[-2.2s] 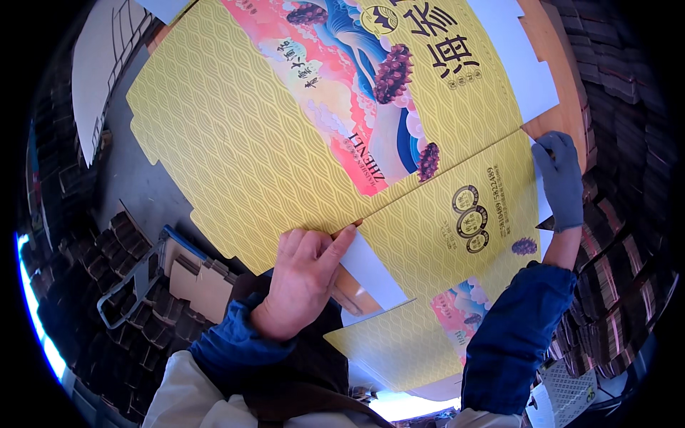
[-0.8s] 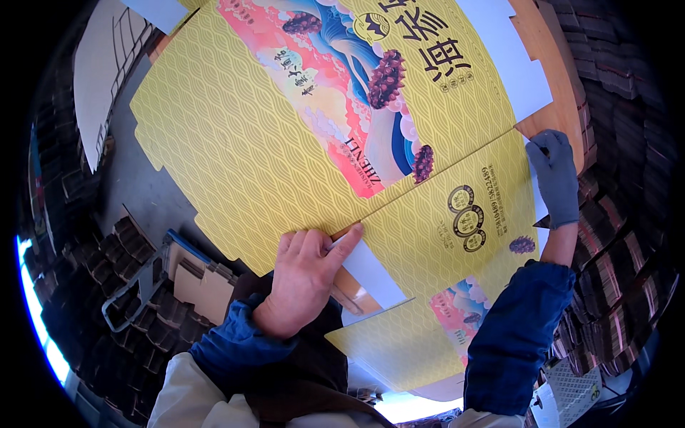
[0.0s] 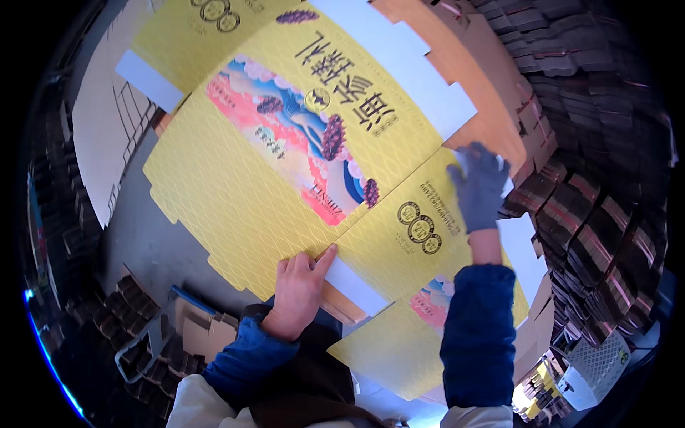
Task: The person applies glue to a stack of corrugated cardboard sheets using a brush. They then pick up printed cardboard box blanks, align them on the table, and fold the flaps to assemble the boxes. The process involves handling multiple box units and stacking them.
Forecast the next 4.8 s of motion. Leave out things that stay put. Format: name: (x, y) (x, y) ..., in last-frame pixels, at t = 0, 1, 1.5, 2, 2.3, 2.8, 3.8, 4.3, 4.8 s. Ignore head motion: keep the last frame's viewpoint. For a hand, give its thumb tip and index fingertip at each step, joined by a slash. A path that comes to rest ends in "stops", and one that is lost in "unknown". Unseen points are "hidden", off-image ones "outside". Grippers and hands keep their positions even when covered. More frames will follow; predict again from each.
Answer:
yellow printed box blank: (284, 134) (284, 134) (284, 134) (284, 134) (284, 134) (284, 134) (293, 95) hidden (285, 91)
yellow printed box blank: (428, 273) (428, 273) (428, 273) (428, 273) (428, 273) (428, 273) (458, 309) outside (501, 350)
left hand: (318, 276)/(333, 249) (319, 165)/(342, 148) (310, 180)/(336, 160) (317, 175)/(341, 156) (323, 175)/(343, 153) (329, 171)/(350, 149) (153, 67)/(165, 58) unknown
right hand: (452, 169)/(461, 154) (332, 207)/(353, 183) (375, 136)/(397, 108) (383, 123)/(405, 95) (311, 183)/(337, 152) (310, 191)/(341, 162) (369, 386)/(376, 378) unknown

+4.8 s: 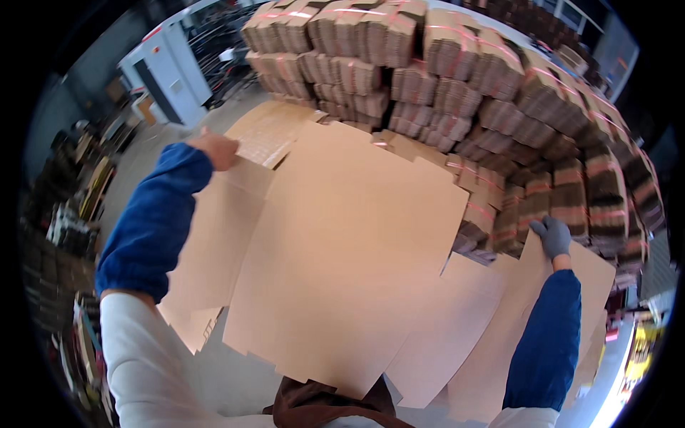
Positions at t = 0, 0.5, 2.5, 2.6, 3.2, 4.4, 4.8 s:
yellow printed box blank: (316, 251) (331, 262) (306, 266) stops
yellow printed box blank: (503, 326) (499, 311) (396, 286) stops
left hand: (223, 162)/(225, 155) (216, 283)/(212, 281) (300, 324)/(316, 311) stops
right hand: (532, 223)/(541, 228) (523, 375)/(532, 377) (368, 361)/(369, 359) (368, 362)/(368, 359) (356, 358)/(348, 358) (349, 366)/(350, 352) (353, 357)/(347, 354)

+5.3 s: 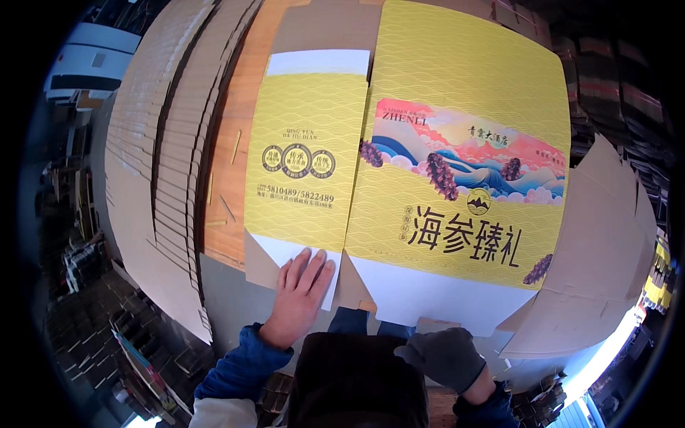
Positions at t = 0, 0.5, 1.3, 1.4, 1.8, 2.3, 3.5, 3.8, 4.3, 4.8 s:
yellow printed box blank: (466, 171) (462, 165) (467, 142) stops
yellow printed box blank: (594, 251) (594, 251) (594, 251) (594, 251) (594, 251) (594, 251) (594, 251) (598, 257) (590, 252) (607, 242)
left hand: (316, 290)/(330, 266) (314, 292)/(328, 266) (319, 292)/(333, 267) (322, 293)/(334, 267) (305, 208)/(298, 179) (307, 217)/(302, 187) (284, 185)/(281, 154) (499, 223)/(509, 193) (535, 212)/(525, 182) (489, 166)/(491, 130)
right hand: (400, 341)/(415, 332) (352, 193)/(354, 154) (322, 184)/(328, 166) (307, 185)/(314, 170) (309, 178)/(314, 164) (313, 64)/(317, 39) (425, 275)/(446, 244) (588, 286)/(601, 283) (608, 300)/(616, 303) (599, 224)/(611, 206)

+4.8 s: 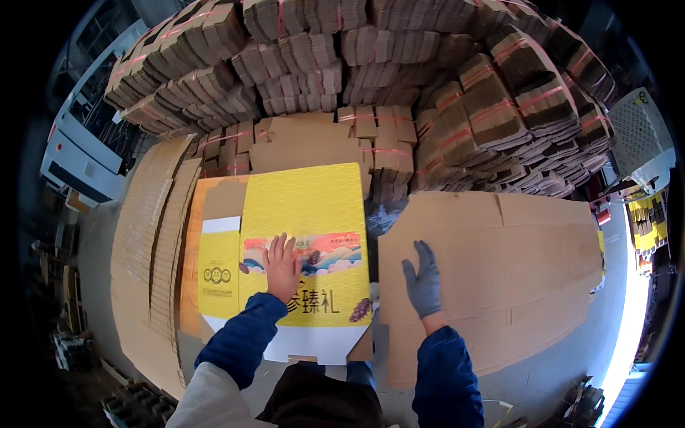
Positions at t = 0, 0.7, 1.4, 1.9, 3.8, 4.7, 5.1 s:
yellow printed box blank: hidden hidden hidden hidden hidden (136, 323) (123, 348)
yellow printed box blank: (487, 278) (487, 278) (487, 278) (487, 278) (490, 273) (484, 276) (484, 262)
plain brown cardboard sheet: (305, 148) (305, 148) (314, 170) (325, 164) (317, 140) stops
left hand: (303, 258)/(297, 239) (262, 246)/(253, 229) (260, 254)/(247, 239) (269, 250)/(257, 231) unknown
right hand: (410, 261)/(421, 243) (376, 177)/(379, 176) (364, 187)/(365, 187) (385, 170)/(386, 166) (518, 304)/(518, 301) (529, 304)/(540, 306) (528, 298)/(528, 304)

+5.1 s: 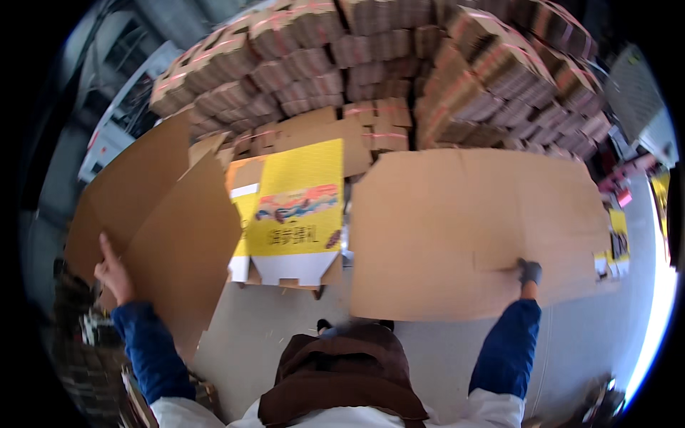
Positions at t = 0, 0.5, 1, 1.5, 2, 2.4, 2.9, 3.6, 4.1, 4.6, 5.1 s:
yellow printed box blank: (161, 230) (145, 247) (155, 335) (243, 238) (299, 250) (292, 248) (238, 223) (268, 252) (260, 252) (255, 259) (255, 259)
yellow printed box blank: (466, 230) (439, 231) (429, 229) (423, 214) (430, 213) (414, 207) (454, 192) (300, 188) (292, 213) (303, 222) (301, 222)
left hand: (105, 238)/(114, 240) (58, 249)/(60, 250) (91, 251)/(93, 249) (301, 174)/(296, 155) (247, 215)/(240, 218) (244, 214)/(245, 218) (171, 233)/(176, 230) (215, 278)/(217, 264) (283, 281)/(281, 275) (290, 288)/(287, 284) (289, 288)/(284, 278)
right hand: (512, 262)/(516, 270) (523, 244)/(520, 242) (524, 224)/(521, 225) (519, 213)/(518, 215) (512, 219)/(519, 223) (485, 205)/(493, 204) (575, 153)/(572, 147) (295, 231)/(295, 218) (283, 224)/(283, 210) (298, 187)/(305, 182) (303, 193)/(307, 187)

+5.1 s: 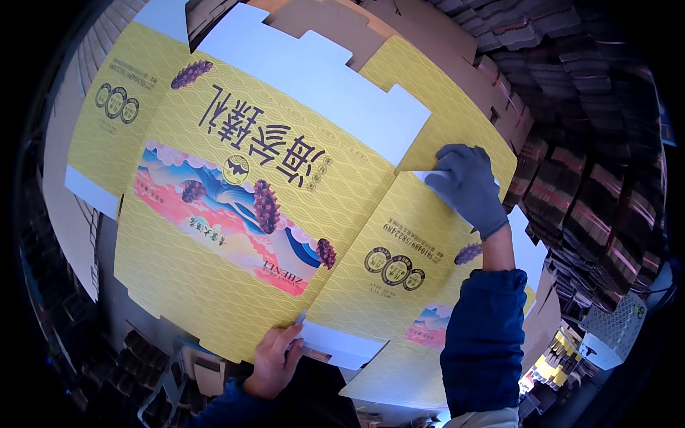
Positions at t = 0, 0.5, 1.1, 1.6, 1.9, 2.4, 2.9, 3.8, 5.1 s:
yellow printed box blank: (225, 193) (224, 193) (225, 202) (232, 205) (226, 196) (226, 192) (213, 185) stops
yellow printed box blank: (417, 294) (415, 293) (413, 299) (418, 297) (415, 295) (414, 293) (444, 305) stops
left hand: (300, 344)/(299, 327) (300, 345)/(301, 327) (301, 343)/(304, 325) (302, 345)/(308, 322) (300, 346)/(305, 323) (297, 343)/(302, 323) (268, 212)/(276, 181) (268, 206)/(276, 175) (204, 201)/(209, 167)
right hand: (430, 179)/(441, 172) (426, 181)/(439, 174) (432, 175)/(443, 167) (439, 172)/(448, 165) (427, 179)/(439, 172) (414, 186)/(427, 169) (355, 232)/(366, 206) (350, 123)/(374, 91) (287, 315)/(321, 294)

